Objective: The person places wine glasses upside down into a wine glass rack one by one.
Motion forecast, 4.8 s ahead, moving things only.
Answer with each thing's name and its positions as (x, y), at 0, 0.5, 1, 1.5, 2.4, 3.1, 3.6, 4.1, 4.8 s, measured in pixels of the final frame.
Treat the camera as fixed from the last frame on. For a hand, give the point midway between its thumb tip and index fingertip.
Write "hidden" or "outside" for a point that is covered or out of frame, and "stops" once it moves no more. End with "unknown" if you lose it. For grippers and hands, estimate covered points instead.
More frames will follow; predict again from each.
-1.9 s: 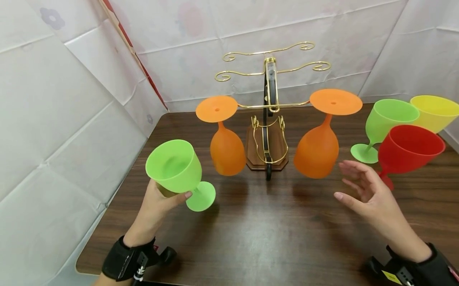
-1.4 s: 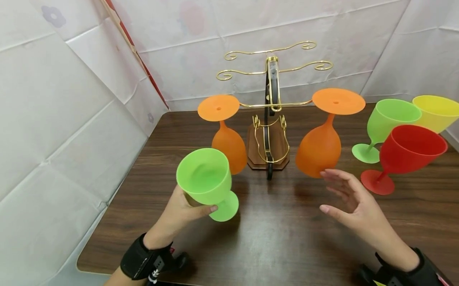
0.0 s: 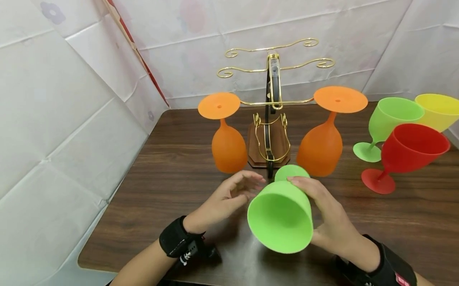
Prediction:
green plastic wine glass: (282, 211) (272, 220) (269, 207) (268, 191) (278, 193) (257, 189) (208, 179) (192, 166) (193, 127)
left hand: (252, 188) (263, 199) (259, 198) (259, 200) (261, 203) (247, 197) (202, 188) (185, 175) (187, 134)
right hand: (283, 207) (271, 221) (282, 213) (277, 206) (275, 204) (282, 201) (294, 198) stops

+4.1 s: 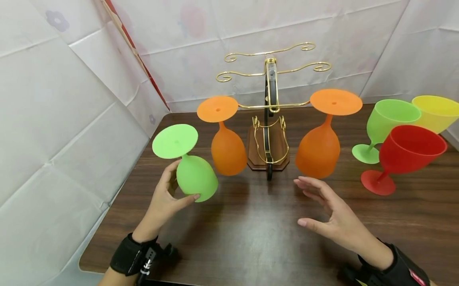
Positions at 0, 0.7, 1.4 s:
green plastic wine glass: (191, 168) (193, 130) (212, 121)
left hand: (184, 177) (186, 137) (205, 117)

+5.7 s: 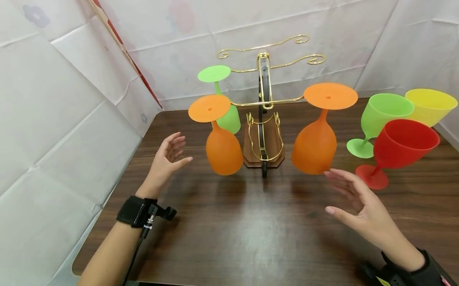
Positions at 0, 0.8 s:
left hand: (178, 145) (196, 180)
right hand: (324, 191) (348, 189)

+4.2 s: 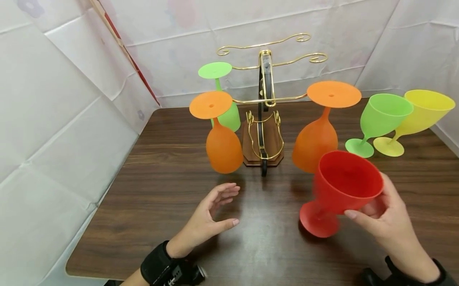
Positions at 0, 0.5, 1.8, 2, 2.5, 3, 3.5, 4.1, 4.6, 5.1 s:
red plastic wine glass: (343, 188) (300, 198) (274, 216) (275, 217) (279, 212) (282, 195) (278, 193) (243, 190) (201, 182) (189, 173)
left hand: (231, 203) (233, 202) (266, 226) (271, 233) (270, 232) (253, 193) (267, 204) (234, 198) (195, 193) (183, 183)
right hand: (346, 189) (302, 197) (282, 194) (280, 199) (280, 202) (286, 197) (282, 203) (300, 194) (317, 191) (320, 193)

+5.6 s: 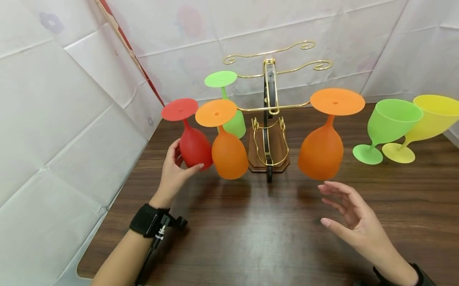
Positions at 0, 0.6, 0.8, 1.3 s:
red plastic wine glass: (192, 141) (193, 118) (194, 109) (205, 93)
left hand: (186, 150) (190, 126) (190, 119) (198, 103)

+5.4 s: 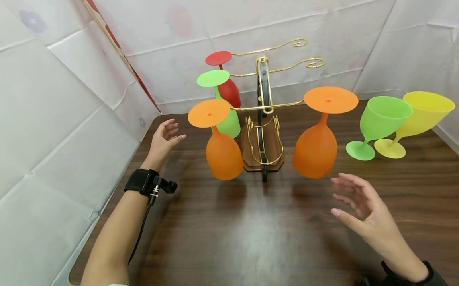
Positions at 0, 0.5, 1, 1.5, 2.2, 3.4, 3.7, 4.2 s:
green plastic wine glass: (379, 122) (379, 122) (379, 122) (379, 122) (379, 122) (384, 116) (394, 116) (394, 144)

